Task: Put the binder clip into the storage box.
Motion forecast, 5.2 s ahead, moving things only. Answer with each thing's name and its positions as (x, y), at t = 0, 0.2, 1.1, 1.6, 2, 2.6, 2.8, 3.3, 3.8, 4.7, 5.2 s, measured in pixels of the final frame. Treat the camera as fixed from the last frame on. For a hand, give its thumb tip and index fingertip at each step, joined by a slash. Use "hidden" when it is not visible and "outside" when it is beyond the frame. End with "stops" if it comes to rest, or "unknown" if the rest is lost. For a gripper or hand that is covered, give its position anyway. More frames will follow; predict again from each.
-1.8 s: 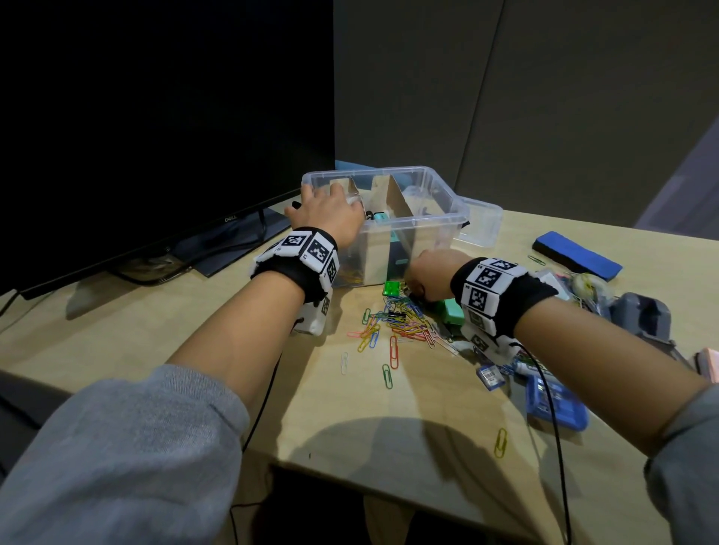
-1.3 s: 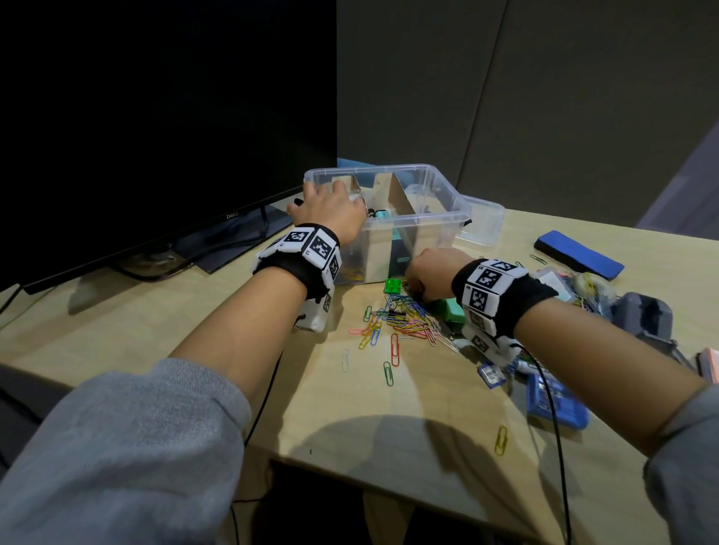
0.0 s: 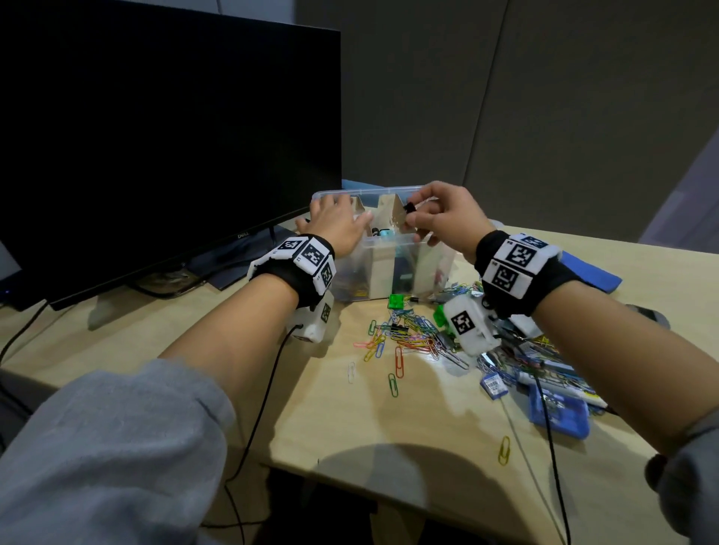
small black binder clip: (409, 208) (404, 195) (335, 207) hidden hidden hidden hidden hidden hidden hidden hidden
pen with black cap: hidden hidden hidden hidden (446, 300) (437, 269) (433, 258) (424, 227) (413, 196) hidden hidden
left hand: (368, 208)/(349, 197) (377, 184)/(374, 196) (328, 191)/(328, 192) (374, 214)/(354, 201) (373, 212)/(349, 196) (371, 218)/(350, 201) (371, 218)/(350, 203) (370, 217)/(351, 204) (375, 219)/(357, 204) (374, 219)/(357, 196) (402, 209)/(392, 199)
right hand: (409, 215)/(410, 204) (402, 198)/(405, 195) (400, 226)/(403, 232) (401, 227)/(404, 235) (427, 226)/(428, 233) (417, 290)/(412, 285) (420, 287)/(414, 280) (413, 214)/(411, 213) (412, 181)/(419, 182) (501, 207)/(497, 185) (480, 295)/(490, 286)

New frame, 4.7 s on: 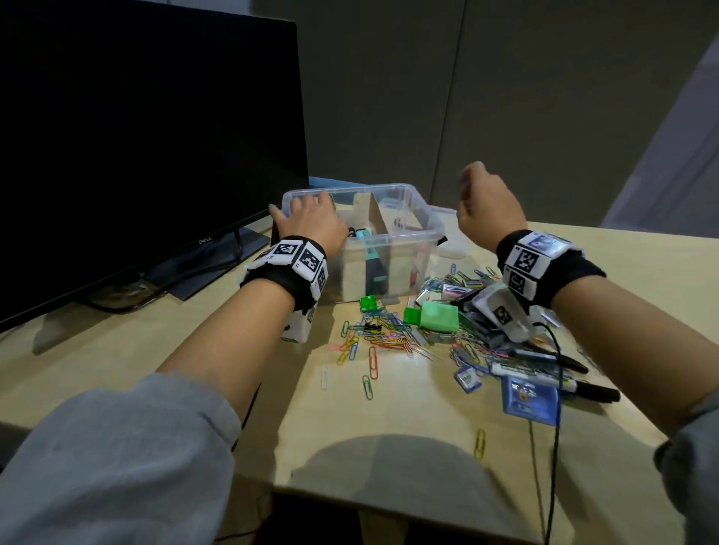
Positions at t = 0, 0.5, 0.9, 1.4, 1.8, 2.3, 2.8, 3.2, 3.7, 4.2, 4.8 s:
large black binder clip: hidden hidden hidden (462, 307) (451, 299) (442, 258) (403, 202) (395, 217) (380, 214) (383, 205) (364, 183)
left hand: (340, 217)/(321, 194) (368, 206)/(358, 196) (367, 208)/(359, 199) (365, 209)/(357, 204) (364, 209)/(357, 206) (373, 203)/(370, 198) (395, 211)/(391, 205) (388, 222)/(388, 222) (366, 216)/(367, 216) (378, 189)/(375, 168) (337, 156)/(333, 150)
right hand: (466, 199)/(461, 177) (451, 288)/(461, 278) (445, 303)/(453, 292) (472, 288)/(450, 283) (465, 308)/(455, 290) (454, 269)/(454, 253) (411, 217)/(408, 202) (399, 224)/(396, 217) (421, 275)/(434, 279) (385, 198)/(389, 195) (376, 180)/(374, 178)

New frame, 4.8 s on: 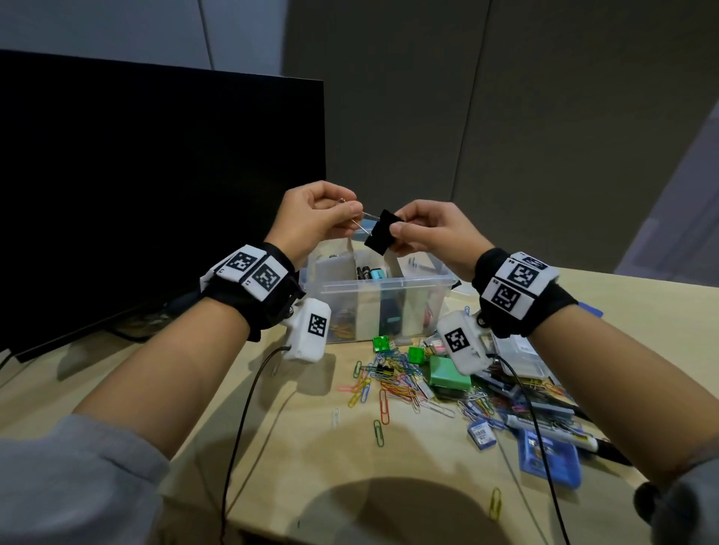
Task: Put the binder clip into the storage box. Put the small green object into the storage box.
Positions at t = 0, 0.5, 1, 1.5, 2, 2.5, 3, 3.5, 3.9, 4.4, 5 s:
large black binder clip: (383, 231) (326, 222) (325, 252) hidden hidden hidden hidden hidden hidden hidden hidden
bunch of colored paper clips: hidden hidden hidden hidden hidden hidden hidden hidden (395, 367) (395, 338) (389, 325)
left hand: (358, 206)/(355, 200) (318, 198)/(316, 200) (335, 228)/(330, 227) (351, 258)/(338, 249) (343, 255)/(335, 250) (376, 350)/(372, 346) (381, 374)/(379, 358) (374, 376)/(380, 365) (378, 377)/(377, 360) (357, 391)/(360, 378) (351, 303)/(352, 295)
right hand: (394, 229)/(392, 226) (365, 270)/(380, 268) (366, 270)/(378, 277) (376, 276)/(377, 276) (462, 272)/(467, 265) (415, 362)/(413, 353) (389, 390)/(396, 359) (394, 390)/(398, 364) (402, 364)/(404, 360) (402, 344)/(411, 339) (398, 329)/(403, 327)

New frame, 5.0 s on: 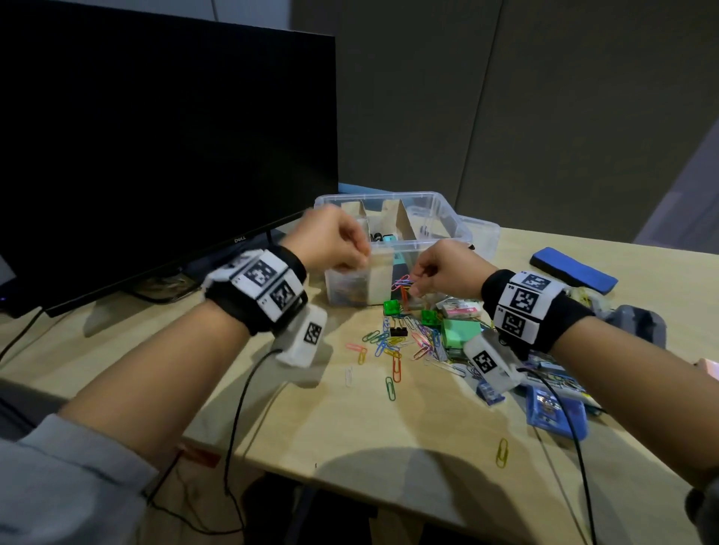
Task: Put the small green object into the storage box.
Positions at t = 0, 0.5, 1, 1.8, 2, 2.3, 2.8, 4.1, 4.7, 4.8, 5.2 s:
small black binder clip: (398, 331) (398, 331) (398, 331) (398, 331) (398, 331) (398, 331) (399, 335) (402, 306) (386, 251) (372, 230) (346, 197)
bunch of colored paper clips: (402, 287) (396, 279) (368, 226) hidden hidden hidden hidden hidden hidden hidden hidden
left hand: (365, 263)/(366, 255) (361, 227)/(357, 214) (374, 212)/(372, 205) (340, 223)/(337, 198) (318, 246)/(301, 216) (309, 325)/(293, 334) (333, 369)/(330, 348) (394, 329)/(386, 304) (373, 256)/(373, 254) (359, 235)/(356, 234) (337, 196)/(334, 196)
right hand: (410, 290)/(416, 288) (401, 285)/(407, 283) (368, 223)/(375, 221) (374, 222)/(364, 219) (385, 244)/(374, 244) (403, 281)/(397, 286) (408, 340)/(402, 327) (402, 304)/(403, 304) (398, 248)/(396, 247) (391, 249)/(389, 237) (391, 282)/(381, 230)

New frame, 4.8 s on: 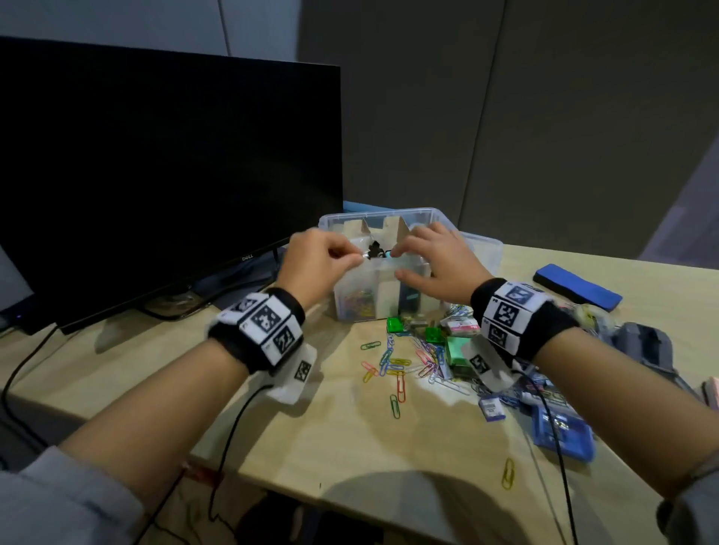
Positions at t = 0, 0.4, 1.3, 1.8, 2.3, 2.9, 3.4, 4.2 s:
small black binder clip: (375, 249) (350, 217) hidden hidden hidden hidden hidden hidden
bunch of colored paper clips: hidden hidden (394, 363) (394, 363) (388, 358) (382, 352) (394, 354) (357, 261)
left hand: (362, 254)/(360, 253) (342, 216)/(338, 216) (357, 392)/(355, 348) (377, 386)/(368, 345) (409, 437)/(419, 371) (382, 359)/(383, 329) (388, 366)/(393, 351) (368, 255)/(366, 245)
right hand: (394, 267)/(393, 255) (395, 300)/(384, 249) (427, 277)/(380, 247) (417, 283)/(381, 246) (409, 286)/(381, 246) stops

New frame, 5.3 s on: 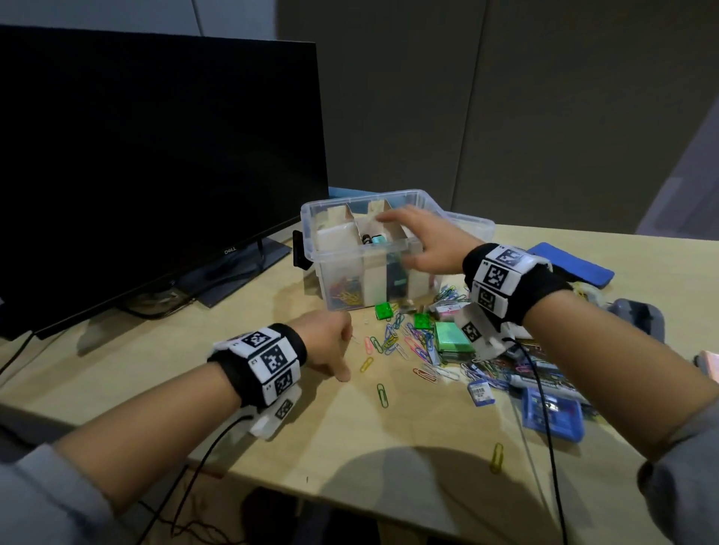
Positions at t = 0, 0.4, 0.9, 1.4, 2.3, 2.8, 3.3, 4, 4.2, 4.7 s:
bunch of colored paper clips: (390, 336) (390, 336) (400, 331) (380, 294) (342, 224) hidden hidden hidden hidden hidden
small translucent green cube: (383, 310) (383, 310) (383, 310) (383, 310) (383, 310) (383, 310) (385, 326) (333, 329) hidden hidden
left hand: (347, 381)/(344, 342) (376, 366)/(374, 332) (411, 358)/(395, 326) (378, 348)/(387, 338) (337, 230)/(341, 224) (364, 319)/(371, 314) (379, 335)/(388, 325) (325, 318)/(335, 315) (360, 343)/(361, 327) (357, 362)/(391, 328)
right hand: (400, 258)/(377, 216) (416, 267)/(410, 226) stops

